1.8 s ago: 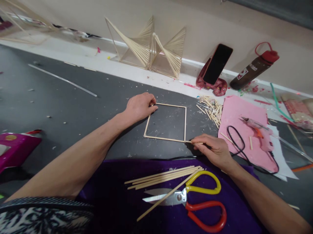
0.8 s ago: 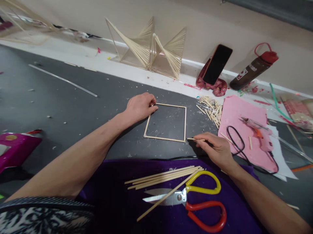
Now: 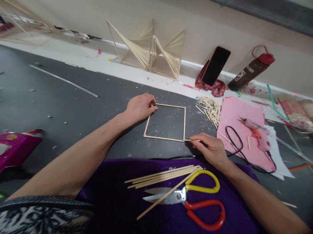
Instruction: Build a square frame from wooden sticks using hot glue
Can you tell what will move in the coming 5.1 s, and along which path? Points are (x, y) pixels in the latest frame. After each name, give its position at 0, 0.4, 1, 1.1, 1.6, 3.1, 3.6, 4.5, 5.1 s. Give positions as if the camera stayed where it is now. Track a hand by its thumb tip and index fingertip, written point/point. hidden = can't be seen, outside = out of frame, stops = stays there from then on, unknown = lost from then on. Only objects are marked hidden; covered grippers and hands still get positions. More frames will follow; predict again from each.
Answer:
short wooden stick: (193, 140) (193, 140) (199, 137) (197, 140) (206, 129) hidden hidden hidden hidden
right hand: (195, 143)/(190, 141) (195, 142)/(190, 139) (201, 140)/(197, 138) (199, 142)/(195, 141) (208, 131)/(206, 128) (189, 143)/(182, 142) (185, 142)/(185, 143) (188, 142)/(184, 142) (204, 123)/(207, 124)

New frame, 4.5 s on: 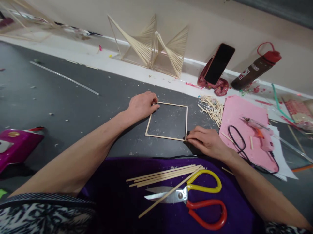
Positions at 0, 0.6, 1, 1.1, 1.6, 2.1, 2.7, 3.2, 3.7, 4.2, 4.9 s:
left hand: (158, 106)/(155, 104) (156, 101)/(156, 102) (149, 95)/(150, 97) (150, 97)/(152, 98) (155, 103)/(155, 103) (155, 103)/(156, 100) (156, 102)/(157, 103) (155, 102)/(158, 103) (156, 102)/(158, 101) (156, 102)/(157, 101) (161, 105)/(163, 105)
right hand: (191, 141)/(186, 141) (207, 122)/(210, 123) (206, 122)/(206, 130) (207, 121)/(208, 132) (195, 130)/(196, 132) (197, 129)/(197, 133) (191, 108)/(187, 105) (190, 107)/(187, 108) (189, 107)/(189, 104) (189, 107)/(189, 104) (191, 106)/(189, 103)

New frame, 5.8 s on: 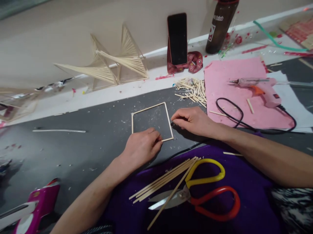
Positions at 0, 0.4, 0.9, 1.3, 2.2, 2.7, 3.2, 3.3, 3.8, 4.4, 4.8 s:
square wooden stick frame: (152, 124) (152, 124) (150, 122) (149, 121) (147, 119) (149, 123) (147, 125) (148, 126) (147, 126) (152, 125) (153, 128)
left hand: (160, 141)/(159, 142) (160, 140)/(160, 142) (159, 137)/(158, 139) (158, 136)/(157, 138) (155, 134)/(155, 134) (157, 136)/(158, 138) (158, 138)/(159, 140) (158, 138)/(159, 140) (159, 139)/(159, 140) (135, 123)/(130, 128) (132, 124)/(131, 127)
right hand: (176, 121)/(173, 123) (177, 121)/(174, 123) (176, 123)/(174, 126) (173, 129)/(175, 138) (176, 123)/(178, 129) (175, 133)/(173, 131) (174, 136)/(171, 135) (174, 136)/(172, 136) (174, 137)/(170, 135) (177, 124)/(179, 125) (175, 127)/(177, 128)

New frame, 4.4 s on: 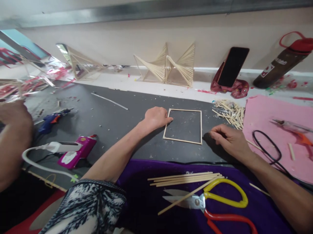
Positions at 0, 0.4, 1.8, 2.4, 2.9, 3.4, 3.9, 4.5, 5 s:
square wooden stick frame: (184, 125) (183, 129) (194, 128) (197, 130) (195, 136) (195, 138) (190, 129) (185, 116) (186, 114)
left hand: (171, 118)/(164, 120) (168, 118)/(165, 119) (180, 120)/(180, 119) (181, 124)/(181, 123) (180, 114)/(182, 115) (180, 117)/(180, 119) (174, 111)/(175, 112) (166, 102)/(166, 102) (167, 103)/(167, 102)
right hand: (212, 134)/(211, 135) (209, 136)/(208, 138) (224, 114)/(220, 111) (227, 114)/(221, 117) (218, 118)/(216, 121) (217, 118)/(216, 121) (220, 116)/(215, 116) (200, 148)/(198, 145) (196, 138)/(198, 137)

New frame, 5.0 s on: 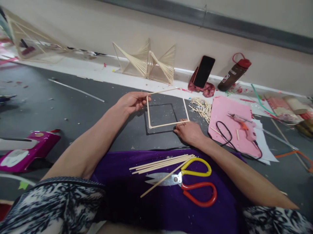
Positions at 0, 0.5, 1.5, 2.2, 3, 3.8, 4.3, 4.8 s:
square wooden stick frame: (167, 108) (163, 103) (163, 100) (166, 105) (166, 110) (166, 121) (167, 123) (167, 124)
left hand: (149, 97)/(149, 96) (143, 92)/(143, 91) (141, 88)/(142, 88) (146, 92)/(147, 93) (148, 95)/(149, 95) (156, 103)/(156, 104) (156, 105)/(157, 104) (159, 103)/(160, 102)
right hand: (175, 130)/(177, 129) (165, 140)/(161, 124) (167, 116)/(165, 107) (182, 137)/(180, 138) (210, 108)/(210, 106) (199, 104)/(199, 103) (201, 101)/(203, 105) (205, 97)/(205, 102)

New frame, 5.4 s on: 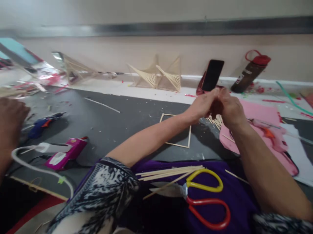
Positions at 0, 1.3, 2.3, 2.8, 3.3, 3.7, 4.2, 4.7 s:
long wooden stick: (172, 182) (172, 182) (172, 182) (172, 182) (172, 182) (172, 182) (169, 173) (186, 144)
left hand: (220, 89)/(223, 108) (160, 121)/(163, 117) (160, 123)/(160, 119) (160, 127)/(163, 121) (161, 128)/(164, 122) (161, 122)/(163, 118) (162, 123)/(165, 120) (172, 136)/(178, 133)
right hand: (222, 89)/(207, 106) (202, 114)/(200, 116) (199, 116)/(196, 116) (195, 120)/(192, 119) (197, 116)/(196, 114) (180, 152)/(180, 154) (181, 177)/(179, 179) (187, 155)/(187, 156)

